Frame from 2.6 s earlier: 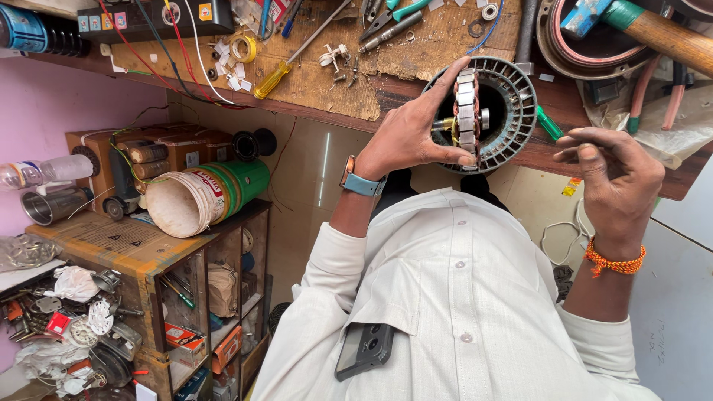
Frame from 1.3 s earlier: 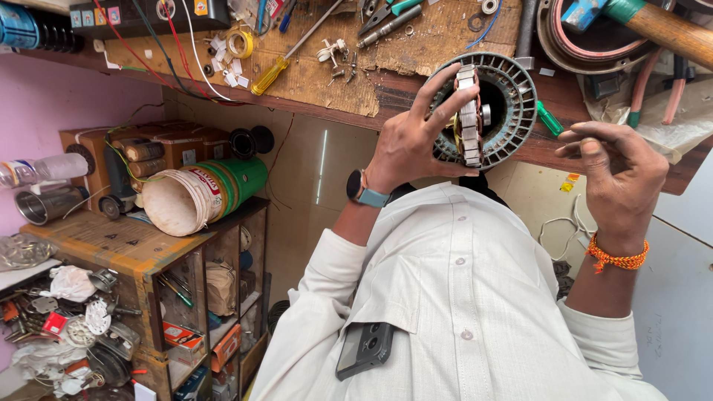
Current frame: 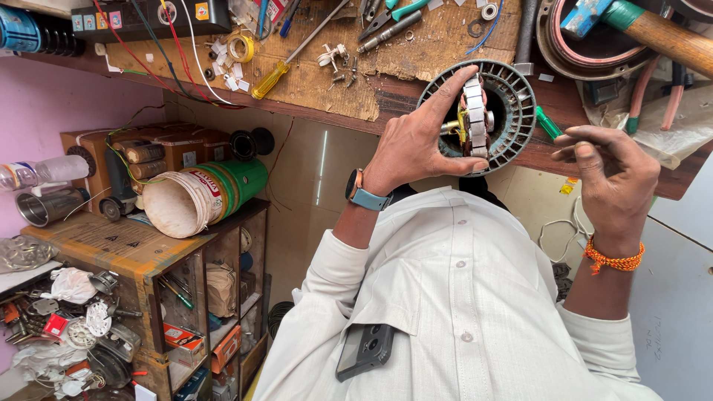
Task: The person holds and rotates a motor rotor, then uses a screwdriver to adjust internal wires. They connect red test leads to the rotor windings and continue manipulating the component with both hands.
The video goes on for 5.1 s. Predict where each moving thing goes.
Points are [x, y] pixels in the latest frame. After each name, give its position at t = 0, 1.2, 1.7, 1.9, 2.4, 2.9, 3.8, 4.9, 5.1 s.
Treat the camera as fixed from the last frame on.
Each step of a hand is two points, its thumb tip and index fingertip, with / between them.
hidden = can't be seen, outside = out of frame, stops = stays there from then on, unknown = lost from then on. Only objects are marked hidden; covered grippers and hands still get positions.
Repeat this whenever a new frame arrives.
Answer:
copper-wound motor rotor with shaft: [475, 120] [472, 120] [474, 120] [475, 124] [477, 122] [475, 123] [474, 126] [460, 126] [461, 124]
left hand: [482, 167]/[466, 66] [480, 169]/[464, 67] [482, 171]/[463, 70] [480, 186]/[484, 106] [490, 173]/[468, 67] [486, 173]/[466, 66] [476, 189]/[468, 89] [457, 162]/[456, 65] [455, 169]/[457, 65]

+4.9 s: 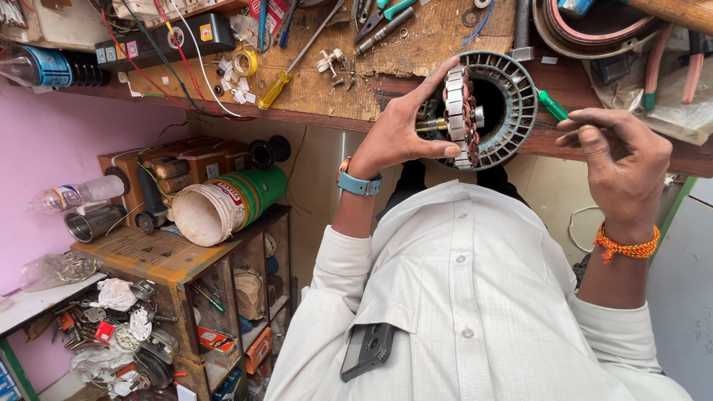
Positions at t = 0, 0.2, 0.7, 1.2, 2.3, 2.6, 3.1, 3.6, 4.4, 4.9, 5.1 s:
copper-wound motor rotor with shaft: [460, 118] [461, 116] [460, 118] [485, 114] [459, 119] [498, 102] [517, 97] [520, 96] [476, 115] [508, 147] [507, 159]
left hand: [460, 155]/[452, 57] [459, 163]/[453, 58] [452, 169]/[453, 60] [492, 154]/[465, 53] [458, 167]/[440, 67] [506, 141]/[467, 55] [466, 110]/[453, 111] [480, 108]/[491, 94] [468, 110]/[465, 92] [485, 137]/[497, 121] [503, 166]/[521, 141]
right hand: [583, 123]/[576, 120] [583, 123]/[576, 119] [581, 123]/[574, 118] [555, 129]/[549, 123] [570, 129]/[562, 125] [591, 119]/[583, 111] [594, 106]/[583, 94] [577, 98]/[571, 83] [555, 140]/[544, 120] [617, 128]/[525, 84] [623, 139]/[513, 93]

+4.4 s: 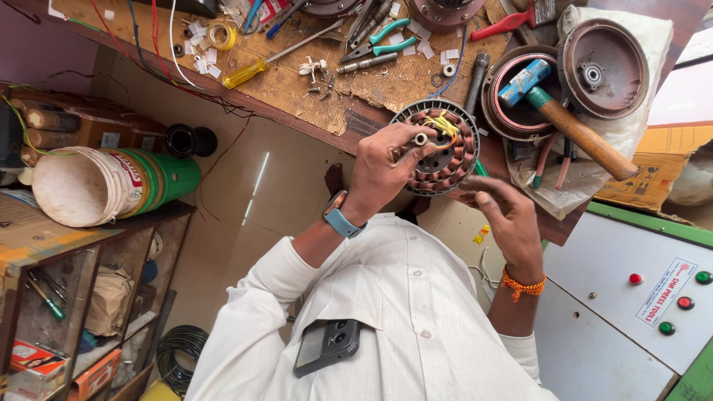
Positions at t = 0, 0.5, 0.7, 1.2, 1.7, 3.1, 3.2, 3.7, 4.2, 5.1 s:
copper-wound motor rotor with shaft: [435, 151] [456, 183] [454, 192] [502, 172] [500, 174] [494, 166] [491, 166] [508, 163] [505, 168] [476, 168]
left hand: [430, 146]/[430, 131] [446, 167]/[459, 156] [454, 194]/[474, 176] [459, 200]/[475, 162] [467, 195]/[483, 159] [488, 189]/[486, 177] [482, 188]/[480, 176] [483, 204]/[493, 190] [482, 195]/[491, 183] [467, 213]/[496, 189]
right hand: [480, 191]/[473, 175] [529, 187]/[469, 142] [532, 196]/[461, 145] [566, 187]/[546, 140] [555, 196]/[543, 152] [540, 188]/[529, 148] [536, 184]/[519, 148] [559, 184]/[546, 143] [550, 185]/[521, 138] [526, 175]/[499, 140]

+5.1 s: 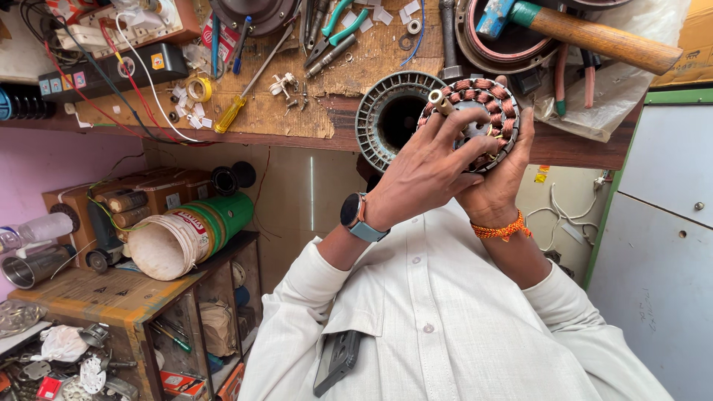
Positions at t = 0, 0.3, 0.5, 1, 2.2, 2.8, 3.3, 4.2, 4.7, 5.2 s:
copper-wound motor rotor with shaft: [472, 124] [466, 125] [466, 123] [465, 120] [444, 126] [448, 120] [443, 129] [418, 130] [406, 130] [418, 128]
green-handled screwdriver: [558, 110] [558, 110] [558, 110] [558, 110] [558, 110] [558, 110] [558, 110] [558, 110] [485, 114] [510, 116]
left hand: [477, 175]/[496, 141] [477, 175]/[492, 149] [472, 183]/[485, 140] [428, 152]/[430, 139] [399, 156]/[397, 148] [385, 155]/[388, 145] [402, 163]/[402, 143] [401, 130]/[402, 114] [388, 115]/[383, 97] [416, 139]/[416, 117]
right hand: [535, 109]/[492, 82] [530, 110]/[482, 85] [528, 106]/[477, 84] [524, 101]/[478, 80] [507, 94]/[455, 77] [510, 97]/[469, 66] [501, 112]/[463, 72] [478, 98]/[458, 76] [479, 116]/[485, 96] [511, 117]/[508, 98]

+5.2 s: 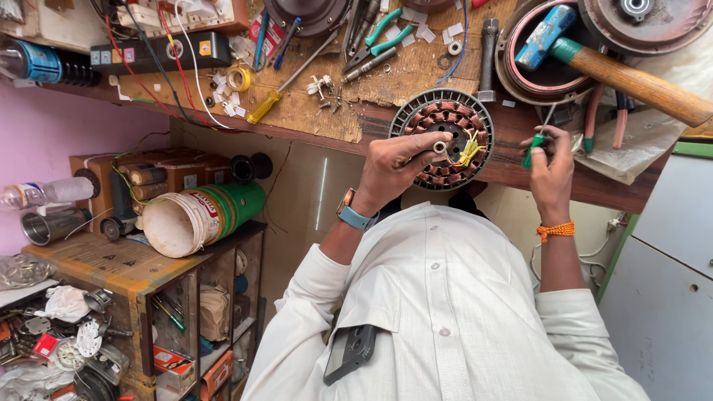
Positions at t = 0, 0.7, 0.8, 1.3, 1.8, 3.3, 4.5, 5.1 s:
copper-wound motor rotor with shaft: [446, 145] [456, 145] [458, 144] [453, 146] [442, 145] [444, 142] [451, 139] [457, 135]
green-handled screwdriver: [536, 146] [564, 172] [553, 175] [499, 182] [509, 179] [486, 171] [485, 150] [494, 150]
left hand: [442, 156]/[445, 134] [457, 165]/[461, 139] [458, 166]/[464, 140] [447, 163]/[452, 139] [444, 155]/[447, 136] [432, 153]/[433, 133] [458, 148]/[456, 123] [467, 142]/[466, 116]
right hand: [536, 147]/[536, 128] [550, 174]/[565, 151] [536, 178]/[549, 159] [485, 181]/[489, 165] [493, 179]/[501, 164] [483, 172]/[477, 157] [484, 172]/[484, 148] [500, 159]/[493, 141]

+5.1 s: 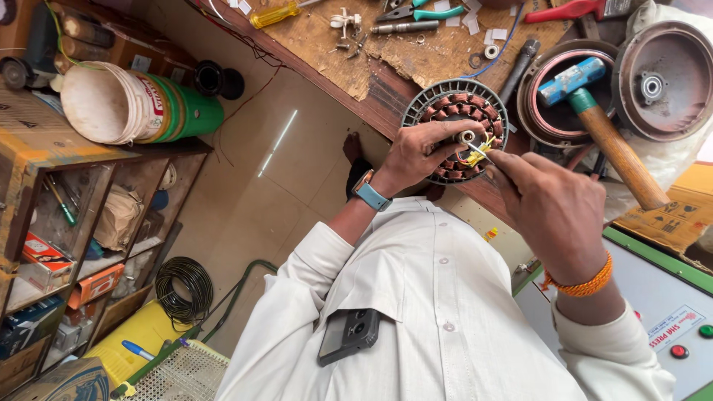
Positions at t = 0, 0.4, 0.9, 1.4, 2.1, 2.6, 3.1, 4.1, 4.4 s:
copper-wound motor rotor with shaft: [459, 136] [467, 135] [474, 133] [476, 136] [469, 137] [466, 136] [471, 129] [473, 128] [477, 129]
green-handled screwdriver: [490, 163] [516, 151] [520, 163] [552, 179] [501, 182] [503, 168] [520, 145] [520, 139] [508, 162]
left hand: [464, 146]/[476, 121] [471, 146]/[484, 123] [477, 145]/[491, 120] [478, 148]/[489, 126] [468, 146]/[477, 125] [465, 143]/[473, 122] [474, 139]/[481, 113] [484, 133]/[496, 105] [488, 135]/[498, 108]
right hand: [492, 173]/[492, 154] [522, 164]/[504, 137] [515, 172]/[502, 145] [532, 178]/[536, 155] [494, 176]/[499, 159] [497, 176]/[499, 160] [516, 142]/[529, 157] [525, 142]/[518, 136] [510, 160]/[500, 148]

